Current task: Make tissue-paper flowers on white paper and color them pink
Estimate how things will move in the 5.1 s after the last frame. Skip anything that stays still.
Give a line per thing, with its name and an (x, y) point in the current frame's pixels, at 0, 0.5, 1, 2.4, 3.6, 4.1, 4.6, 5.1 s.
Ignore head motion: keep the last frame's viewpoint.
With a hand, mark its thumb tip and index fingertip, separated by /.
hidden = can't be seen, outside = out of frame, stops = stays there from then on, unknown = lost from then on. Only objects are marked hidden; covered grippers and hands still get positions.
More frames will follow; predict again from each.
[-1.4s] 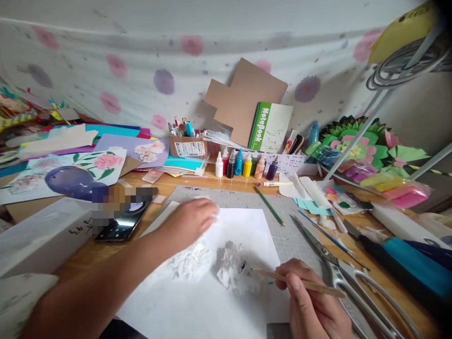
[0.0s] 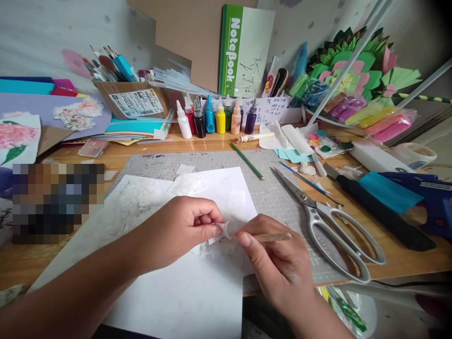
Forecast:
wooden stick: (261, 237) (290, 247) (266, 235) (243, 246) (251, 245) (255, 225) (292, 212) (278, 205)
white tissue square: (223, 231) (221, 228) (225, 230) (214, 230) (214, 238) hidden hidden hidden
left hand: (221, 228)/(215, 233) (217, 239)/(214, 228) (219, 236)/(212, 238) (207, 231)/(208, 233) (204, 235)/(210, 244) (187, 254)/(203, 256) (88, 212)/(98, 202) (188, 189)/(195, 192)
right hand: (244, 235)/(238, 251) (278, 241)/(263, 246) (251, 236)/(243, 243) (233, 243)/(222, 242) (237, 244)/(224, 245) (251, 221)/(245, 232) (299, 199)/(285, 204) (288, 193)/(277, 207)

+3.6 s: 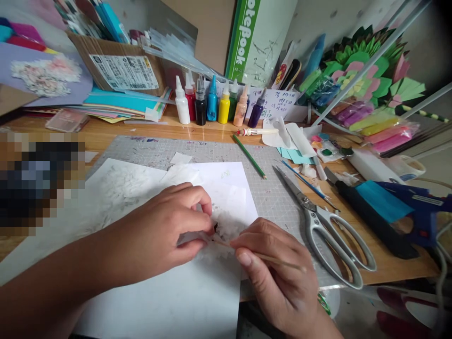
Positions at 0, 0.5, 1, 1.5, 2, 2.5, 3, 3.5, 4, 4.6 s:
wooden stick: (260, 255) (262, 230) (303, 219) (287, 209) (278, 211) (276, 208) (275, 209) (260, 226) (262, 234) (243, 236)
white tissue square: hidden hidden hidden hidden (183, 176) (173, 171) (181, 162) (210, 215) (212, 218) (212, 224)
left hand: (199, 236)/(205, 245) (181, 259)/(199, 259) (46, 207)/(63, 194) (183, 181)/(190, 185) (172, 184)/(182, 174) (177, 167)/(174, 166) (176, 164)/(172, 165) (201, 214)/(204, 223) (200, 221)/(205, 227) (201, 220)/(205, 222)
right hand: (243, 252)/(229, 254) (259, 226)/(249, 237) (315, 206)/(294, 209) (301, 198)/(285, 211) (289, 199)/(275, 210) (284, 198)/(271, 207) (281, 201)/(269, 209) (248, 224)/(241, 241) (247, 234)/(237, 228) (229, 235)/(220, 236)

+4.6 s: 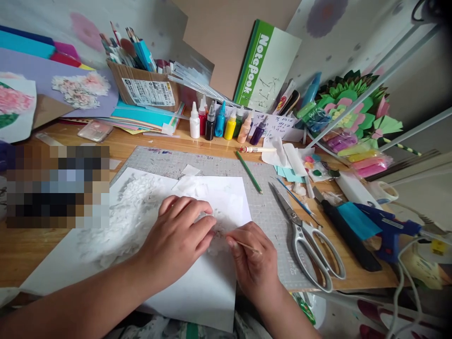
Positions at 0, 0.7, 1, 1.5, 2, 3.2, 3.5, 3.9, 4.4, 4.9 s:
wooden stick: (242, 243) (249, 238) (254, 229) (254, 235) (252, 231) (265, 234) (257, 234) (268, 235) (251, 237) (256, 240)
white tissue square: hidden hidden hidden hidden hidden (206, 185) (218, 215) (219, 233) (221, 231) (208, 230)
left hand: (209, 227)/(212, 229) (205, 231)/(214, 239) (206, 234)/(218, 240) (204, 234)/(219, 231) (207, 241)/(219, 237) (203, 186)/(203, 189) (214, 206)/(210, 213) (216, 224)/(215, 228) (216, 219)/(218, 224) (202, 231)/(215, 224)
right hand: (231, 241)/(225, 242) (244, 239)/(235, 240) (247, 230)/(239, 229) (250, 234)/(243, 238) (246, 231)/(241, 238) (255, 233)/(250, 242) (248, 232)/(242, 245) (264, 232)/(257, 242) (243, 235)/(234, 237) (248, 236)/(236, 237)

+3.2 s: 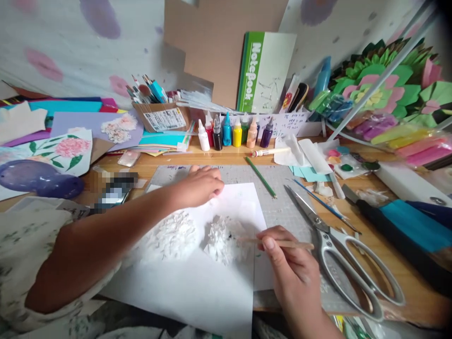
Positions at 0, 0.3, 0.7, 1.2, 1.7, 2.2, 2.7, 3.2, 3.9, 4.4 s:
wooden stick: (275, 243) (267, 243) (279, 244) (260, 247) (265, 249) (275, 242) (260, 240) (267, 249) (274, 248) (271, 247)
white tissue square: (218, 193) (226, 223) (231, 241) (233, 239) (217, 238) hidden hidden hidden hidden hidden
left hand: (215, 194)/(215, 198) (221, 215)/(218, 221) (227, 233)/(226, 237) (228, 227)/(230, 232) (211, 240)/(223, 232) (226, 248)/(234, 245) (223, 250)/(231, 247) (200, 201)/(207, 190) (196, 197)/(203, 198) (210, 194)/(207, 197)
right hand: (265, 242)/(258, 252) (257, 241)/(251, 255) (274, 241)/(267, 252) (251, 244)/(241, 246) (256, 245)/(244, 246) (270, 239)/(258, 242) (255, 240)/(246, 248) (258, 247)/(248, 255) (263, 245)/(256, 259) (261, 245)/(251, 254)

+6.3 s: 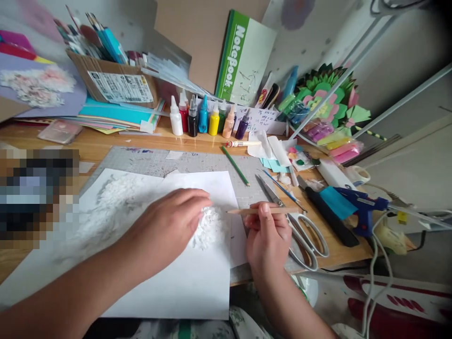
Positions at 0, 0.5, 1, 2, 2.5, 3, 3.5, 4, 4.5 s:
wooden stick: (263, 211) (264, 214) (238, 220) (241, 223) (243, 224) (239, 220) (243, 222) (259, 222) (232, 216)
white tissue square: hidden hidden hidden hidden hidden (171, 180) (198, 212) (211, 216) (205, 213)
left hand: (200, 214)/(211, 206) (208, 280)/(216, 230) (201, 262)/(210, 234) (198, 240)/(207, 214) (180, 222)/(191, 213) (162, 180)/(170, 176) (194, 198)/(187, 205) (204, 212)/(203, 221) (196, 198)/(198, 204)
right hand: (264, 204)/(255, 210) (268, 209)/(256, 213) (235, 218)/(225, 224) (233, 222)/(225, 231) (235, 221)/(230, 234) (231, 220)/(225, 234) (234, 220)/(229, 235) (252, 222)/(245, 222) (224, 213)/(218, 220)

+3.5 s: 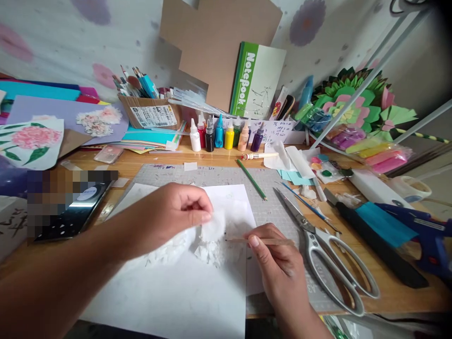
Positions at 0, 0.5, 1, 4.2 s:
wooden stick: (260, 241) (279, 242) (249, 233) (282, 237)
white tissue square: (213, 227) (227, 231) (221, 228) hidden
left hand: (209, 212)/(203, 219) (220, 227)/(219, 236) (212, 212)/(214, 218) (207, 254)/(221, 247)
right hand: (250, 238)/(245, 254) (270, 242)/(262, 242) (239, 229)/(233, 237) (284, 236)/(269, 234)

